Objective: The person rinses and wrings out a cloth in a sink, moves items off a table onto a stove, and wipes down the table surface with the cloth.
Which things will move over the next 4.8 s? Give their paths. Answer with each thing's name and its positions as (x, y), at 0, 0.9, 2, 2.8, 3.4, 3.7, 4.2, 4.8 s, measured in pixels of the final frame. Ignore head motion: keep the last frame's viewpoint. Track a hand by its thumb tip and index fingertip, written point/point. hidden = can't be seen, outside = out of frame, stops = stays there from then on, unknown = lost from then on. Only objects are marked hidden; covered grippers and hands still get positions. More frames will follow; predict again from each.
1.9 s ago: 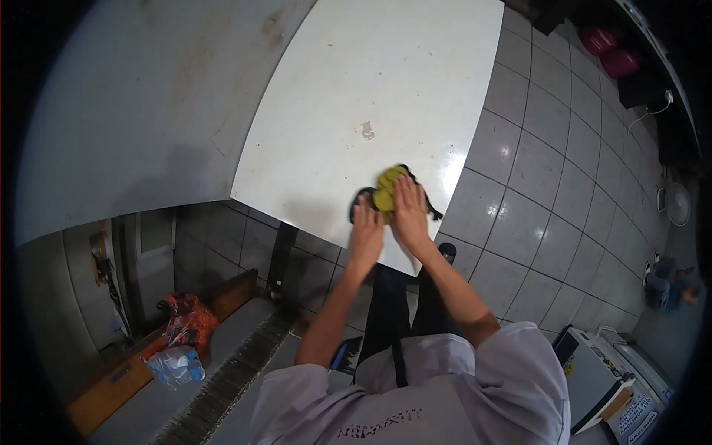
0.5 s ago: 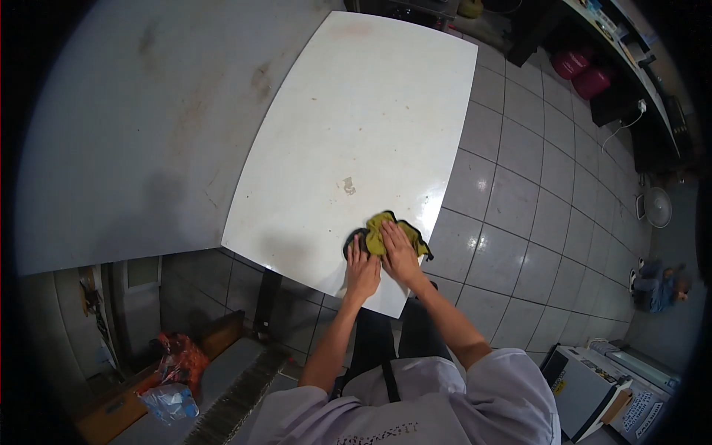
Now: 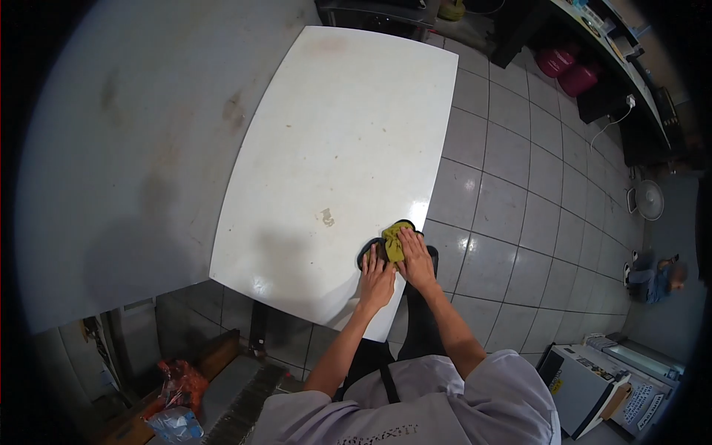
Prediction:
yellow and black cleaning cloth: (390, 244) (422, 146) (368, 324) (401, 198) (421, 106) (425, 82) (432, 56) (429, 72)
left hand: (393, 270)/(391, 255) (424, 165)/(418, 154) (367, 349)/(358, 335) (402, 220)/(399, 202) (423, 125)/(419, 113) (427, 99)/(424, 89) (432, 69)/(428, 61) (427, 89)/(422, 78)
right hand: (399, 260)/(401, 232) (431, 156)/(428, 133) (373, 341)/(360, 320) (409, 207)/(405, 178) (430, 111)/(428, 89) (435, 87)/(432, 67) (438, 59)/(437, 44) (436, 81)/(434, 64)

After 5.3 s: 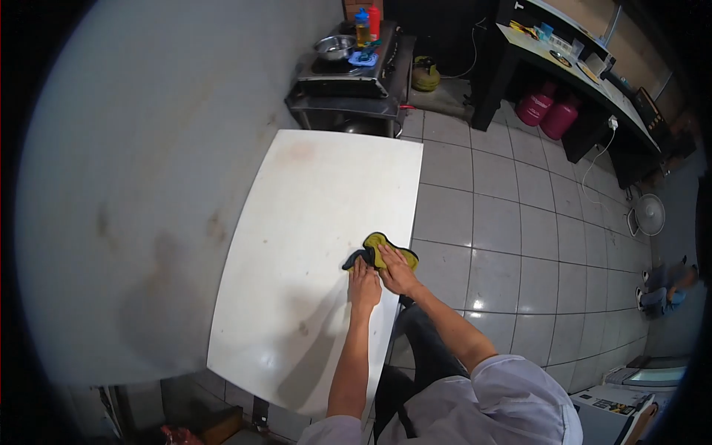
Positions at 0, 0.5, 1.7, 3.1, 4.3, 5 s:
yellow and black cleaning cloth: (378, 255) (335, 406) (350, 291) (369, 141) (312, 362) (283, 400)
left hand: (375, 274)/(369, 264) (343, 425)/(332, 418) (352, 304)/(350, 281) (374, 147)/(373, 132) (314, 378)/(307, 362) (289, 413)/(277, 403)
right hand: (383, 270)/(379, 247) (345, 421)/(332, 405) (361, 300)/(370, 294) (378, 143)/(381, 138) (320, 379)/(318, 367) (297, 416)/(289, 403)

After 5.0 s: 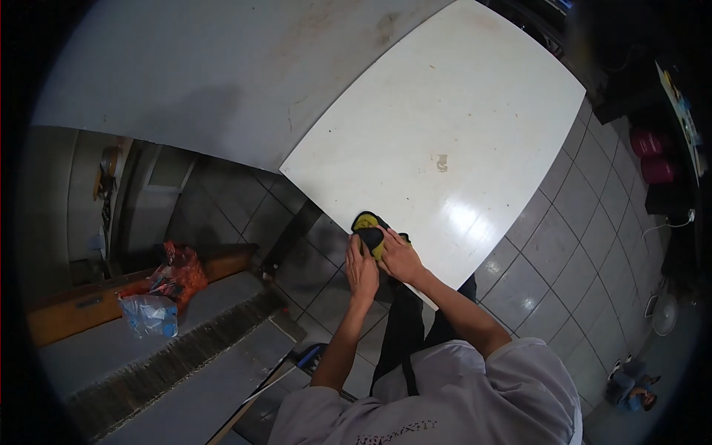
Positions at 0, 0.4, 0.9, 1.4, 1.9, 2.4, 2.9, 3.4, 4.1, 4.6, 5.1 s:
yellow and black cleaning cloth: (373, 236) (331, 195) (295, 165) (299, 159) (365, 85) (435, 27) (466, 5) (500, 19) (570, 83) (546, 63) (485, 34)
left hand: (371, 255)/(363, 237) (335, 215)/(320, 202) (294, 178)/(280, 170) (305, 175)/(289, 164) (377, 93)/(363, 79) (443, 34)/(435, 22) (471, 11)/(465, 1) (505, 26)/(502, 16) (573, 93)/(572, 83) (505, 48)/(504, 42) (334, 235)/(343, 238)
right hand: (379, 263)/(377, 242) (341, 218)/(341, 203) (299, 180)/(294, 162) (307, 169)/(305, 158) (382, 86)/(378, 77) (451, 36)/(451, 31) (473, 12)/(477, 10) (508, 28)/(512, 27) (575, 98)/(576, 88) (548, 65)/(551, 60) (481, 33)/(483, 30)

